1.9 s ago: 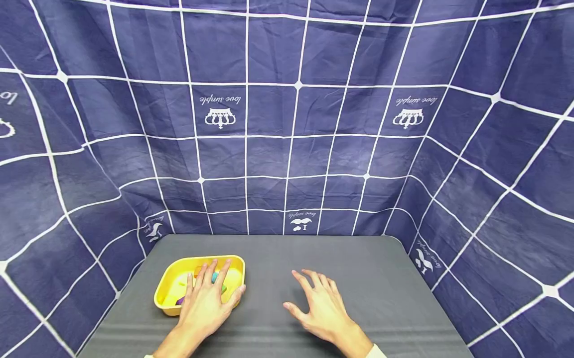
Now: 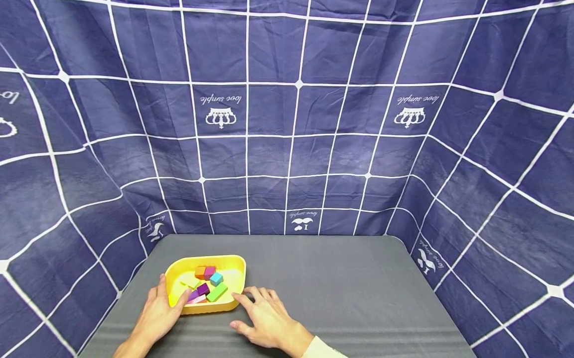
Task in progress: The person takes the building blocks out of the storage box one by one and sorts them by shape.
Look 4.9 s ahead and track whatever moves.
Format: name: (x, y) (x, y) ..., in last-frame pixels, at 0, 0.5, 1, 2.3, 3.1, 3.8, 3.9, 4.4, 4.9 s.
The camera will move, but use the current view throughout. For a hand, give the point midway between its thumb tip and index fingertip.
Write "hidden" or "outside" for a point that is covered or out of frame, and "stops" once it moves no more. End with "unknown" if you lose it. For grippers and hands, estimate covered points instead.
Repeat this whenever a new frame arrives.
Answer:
yellow plastic storage box: (205, 283) (209, 284) (217, 284) (244, 287) (260, 287) (274, 286) (275, 287) (277, 291) (279, 297)
yellow cube block: hidden hidden hidden (215, 302) (230, 301) (243, 302) (245, 302) (247, 308) (247, 313)
turquoise cube block: (216, 278) (220, 279) (227, 279) (254, 282) (268, 281) (280, 281) (282, 281) (284, 287) (286, 291)
dark purple cube block: (204, 289) (206, 289) (214, 289) (242, 293) (258, 292) (270, 291) (271, 291) (274, 297) (275, 303)
left hand: (165, 287) (172, 287) (182, 290) (212, 294) (230, 292) (245, 291) (246, 292) (248, 297) (250, 303)
right hand: (226, 314) (231, 311) (239, 312) (275, 313) (292, 311) (306, 311) (307, 311) (311, 316) (314, 319)

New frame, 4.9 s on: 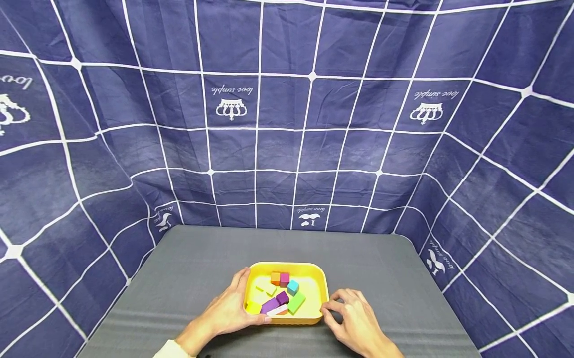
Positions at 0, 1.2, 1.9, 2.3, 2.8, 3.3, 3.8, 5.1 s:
yellow cube block: (254, 307) (254, 307) (254, 307) (254, 307) (256, 308) (261, 300) (277, 282) (331, 260)
right hand: (321, 316) (284, 287) (252, 309) (251, 313) (252, 313) (258, 303) (272, 285) (329, 262)

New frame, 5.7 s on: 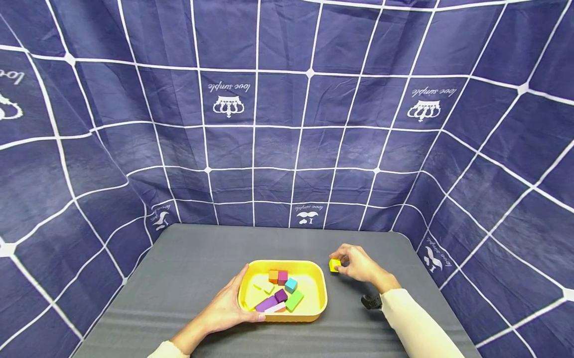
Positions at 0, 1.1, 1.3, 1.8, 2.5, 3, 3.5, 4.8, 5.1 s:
right hand: (332, 267) (329, 272) (329, 271) (329, 267) (317, 260) (303, 263) (289, 274) (286, 295) (286, 294)

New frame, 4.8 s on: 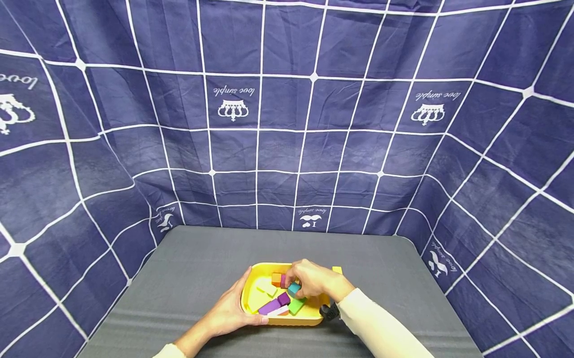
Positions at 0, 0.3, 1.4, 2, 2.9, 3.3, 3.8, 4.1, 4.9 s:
turquoise cube block: (294, 289) (294, 290) (296, 283) (304, 275) (321, 266) (330, 264) (341, 263) (347, 265) (351, 271)
right hand: (288, 298) (289, 297) (288, 288) (299, 280) (314, 269) (325, 267) (336, 266) (343, 269) (347, 275)

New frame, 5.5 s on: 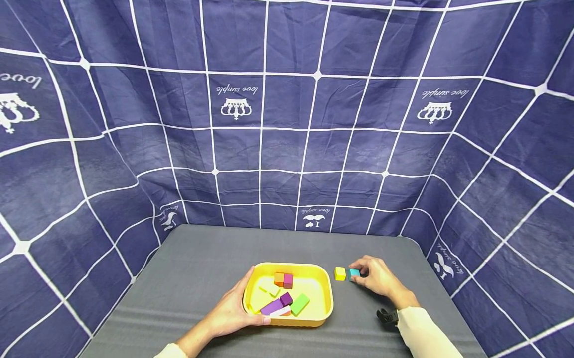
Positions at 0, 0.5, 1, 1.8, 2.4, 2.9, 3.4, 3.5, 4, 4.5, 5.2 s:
dark purple cube block: (286, 299) (286, 299) (286, 299) (286, 299) (286, 299) (286, 299) (286, 299) (286, 299) (286, 298) (286, 294) (291, 284)
right hand: (349, 279) (350, 279) (348, 273) (321, 273) (291, 286) (280, 303) (280, 310) (280, 311) (280, 309) (279, 301) (285, 288)

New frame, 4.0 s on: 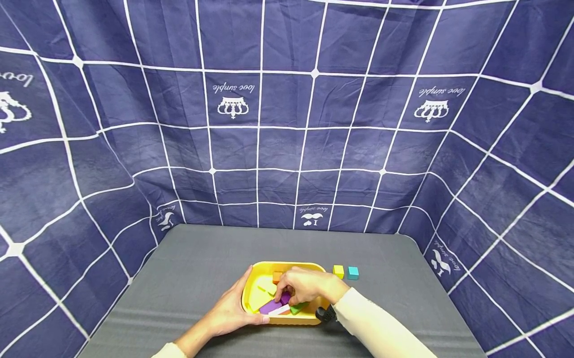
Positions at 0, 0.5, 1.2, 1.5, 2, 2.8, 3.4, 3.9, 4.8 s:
dark purple cube block: (285, 297) (284, 293) (289, 283) (293, 279) (302, 274) (318, 267) (333, 265) (346, 263) (365, 266)
right hand: (279, 308) (277, 300) (284, 287) (287, 285) (296, 278) (313, 271) (330, 267) (344, 267) (363, 270)

